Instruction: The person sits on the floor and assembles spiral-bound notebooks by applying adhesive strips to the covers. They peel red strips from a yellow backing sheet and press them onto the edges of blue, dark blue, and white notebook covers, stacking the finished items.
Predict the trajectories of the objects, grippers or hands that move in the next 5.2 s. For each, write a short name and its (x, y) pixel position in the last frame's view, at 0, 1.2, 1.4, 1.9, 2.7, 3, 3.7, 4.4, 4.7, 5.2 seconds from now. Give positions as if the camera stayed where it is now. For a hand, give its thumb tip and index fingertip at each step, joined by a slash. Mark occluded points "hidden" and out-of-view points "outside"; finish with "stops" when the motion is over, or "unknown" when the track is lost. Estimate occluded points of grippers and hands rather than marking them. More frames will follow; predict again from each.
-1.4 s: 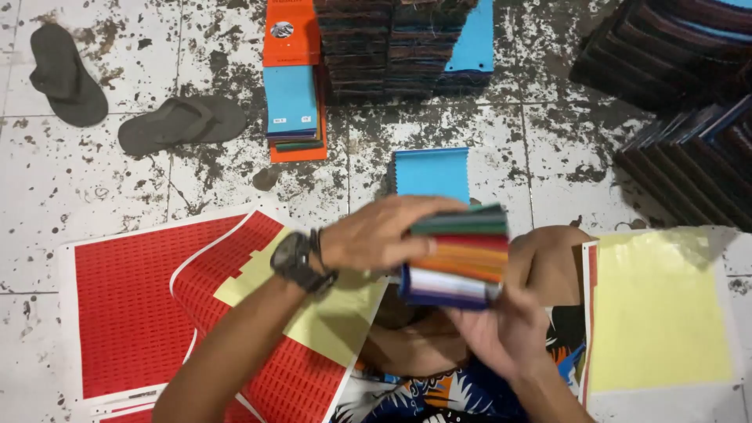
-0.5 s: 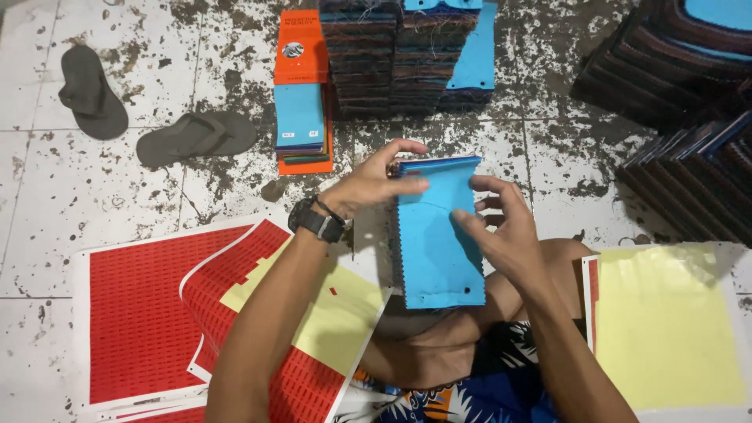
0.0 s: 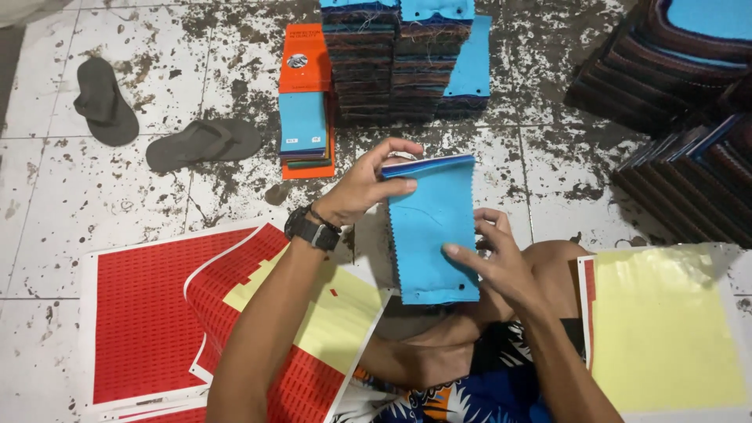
blue-covered fabric swatch booklet: (432, 230) (451, 209) (481, 96) outside outside outside outside outside stops
blue-covered fabric swatch booklet: (434, 187) (434, 187) (434, 187) (434, 187) (434, 187) (434, 187) (434, 187) (434, 187) (434, 187) (414, 223)
left hand: (418, 183)/(418, 144) (422, 126)/(419, 115) outside outside outside outside outside outside (362, 119)/(362, 104) (401, 215)/(388, 191)
right hand: (447, 255)/(458, 232) (479, 204)/(477, 191) (508, 89)/(505, 91) outside outside outside outside outside (495, 61)/(488, 65) (428, 207)/(464, 181)

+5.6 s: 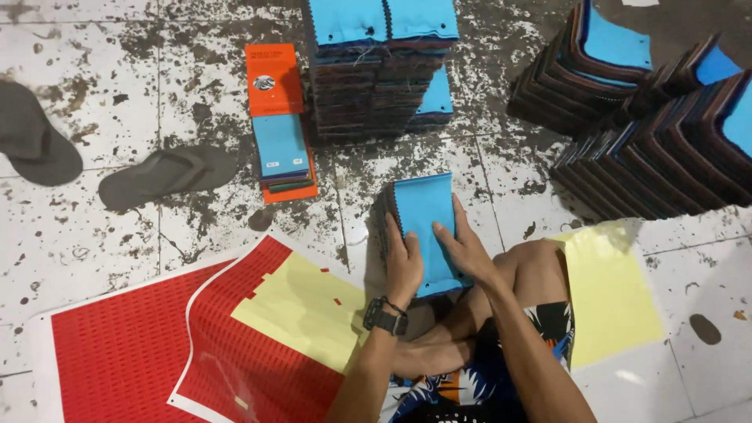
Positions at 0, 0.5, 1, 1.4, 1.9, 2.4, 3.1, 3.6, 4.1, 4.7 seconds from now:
yellow backing sheet with a strip of red stickers: (607, 291) (607, 289) (587, 292) (572, 286) (567, 269) (558, 256) (558, 253) (570, 251) (573, 254) (584, 255)
left hand: (410, 229)/(388, 215) (416, 247)/(394, 218) (530, 280)/(510, 257) (492, 260)/(480, 232) (528, 292)/(544, 293) (551, 294)/(556, 277) (537, 311)/(547, 302) (564, 310)/(555, 307) (533, 317)/(557, 297) (560, 312)/(552, 273)
right hand: (433, 219)/(453, 191) (529, 256)/(545, 239) (524, 290)/(523, 279) (543, 313)/(551, 305) (547, 291)/(546, 272) (541, 323)/(551, 314) (540, 319)/(548, 315) (548, 324)/(556, 311) (538, 313)/(550, 315) (541, 320)/(552, 311)

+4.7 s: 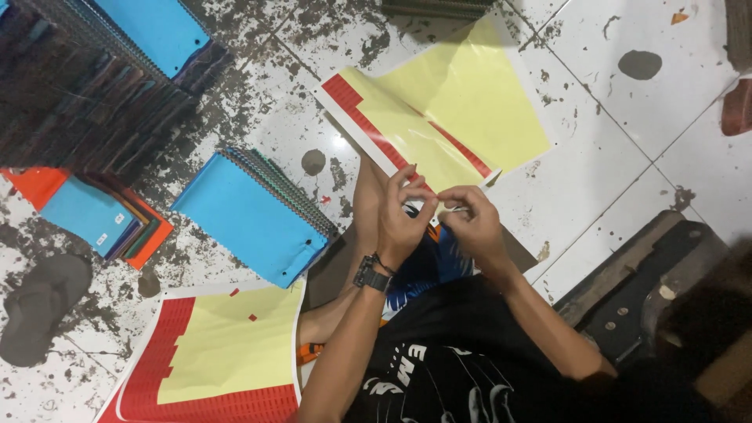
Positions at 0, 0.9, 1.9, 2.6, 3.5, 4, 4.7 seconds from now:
left hand: (438, 201)/(412, 165) (435, 203)/(394, 156) (435, 196)/(387, 154) (416, 186)/(415, 151) (382, 172)/(356, 146) (403, 185)/(377, 136) (362, 164)/(329, 135)
right hand: (436, 211)/(442, 194) (441, 218)/(440, 191) (431, 192)/(431, 187) (423, 197)/(433, 194) (414, 202)/(425, 182) (416, 190)/(419, 181) (413, 193)/(416, 188)

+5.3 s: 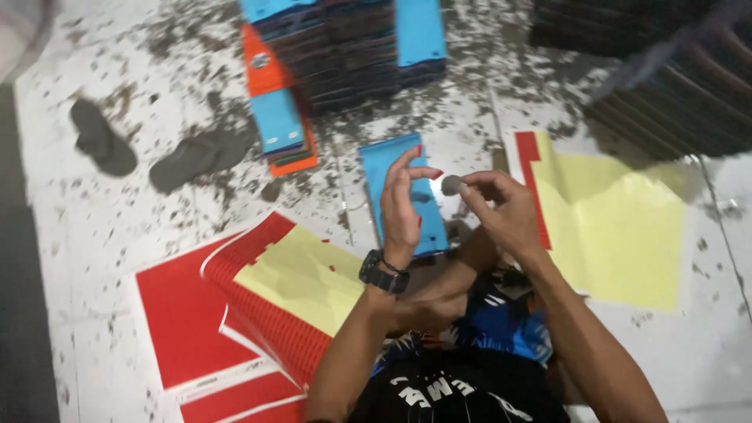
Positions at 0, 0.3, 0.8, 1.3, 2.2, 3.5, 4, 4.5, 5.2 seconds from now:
left hand: (402, 173)/(438, 172) (345, 174)/(380, 186) (340, 178)/(375, 189) (351, 191)/(357, 172) (357, 179)/(368, 158) (351, 180)/(356, 142) (344, 182)/(360, 167) (351, 174)/(368, 163) (339, 181)/(330, 140)
right hand: (460, 192)/(465, 179) (393, 190)/(389, 187) (385, 194)/(384, 194) (379, 164)/(377, 164) (390, 153)/(383, 141) (375, 167)/(374, 165) (381, 162)/(382, 162) (388, 164)/(385, 160) (383, 178)/(387, 173)

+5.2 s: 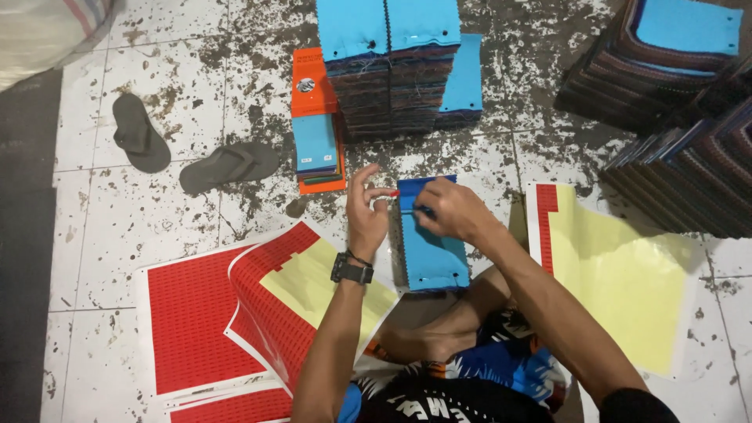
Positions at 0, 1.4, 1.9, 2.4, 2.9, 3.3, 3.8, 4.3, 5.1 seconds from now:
left hand: (377, 206)/(376, 168) (390, 202)/(404, 191) (376, 204)/(392, 179) (391, 194)/(385, 166) (375, 204)/(394, 190) (392, 200)/(405, 192) (378, 202)/(392, 184) (395, 170)/(410, 152) (380, 191)/(393, 185)
right hand: (416, 208)/(420, 204) (416, 198)/(414, 196) (419, 181)/(424, 186) (411, 201)/(406, 197) (413, 192)/(411, 192) (417, 197)/(416, 195) (417, 182)/(420, 184) (408, 210)/(405, 202) (418, 193)/(416, 195)

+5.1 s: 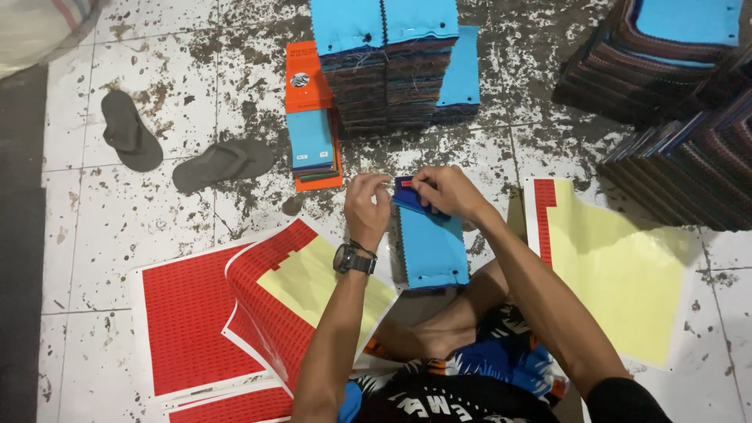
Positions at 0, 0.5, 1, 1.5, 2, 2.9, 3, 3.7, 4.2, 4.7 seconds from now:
left hand: (378, 185)/(391, 179) (389, 192)/(402, 184) (379, 184)/(391, 169) (379, 151)/(399, 137) (382, 154)/(407, 147) (386, 195)/(398, 187) (386, 198)/(399, 188) (392, 195)/(405, 187) (402, 188)/(403, 186) (398, 173)/(398, 178)
right hand: (417, 187)/(414, 189) (414, 192)/(415, 192) (415, 179)/(423, 186) (404, 208)/(398, 203) (432, 183)/(427, 182) (414, 185)/(414, 187) (413, 186)/(413, 187) (423, 179)/(425, 175) stops

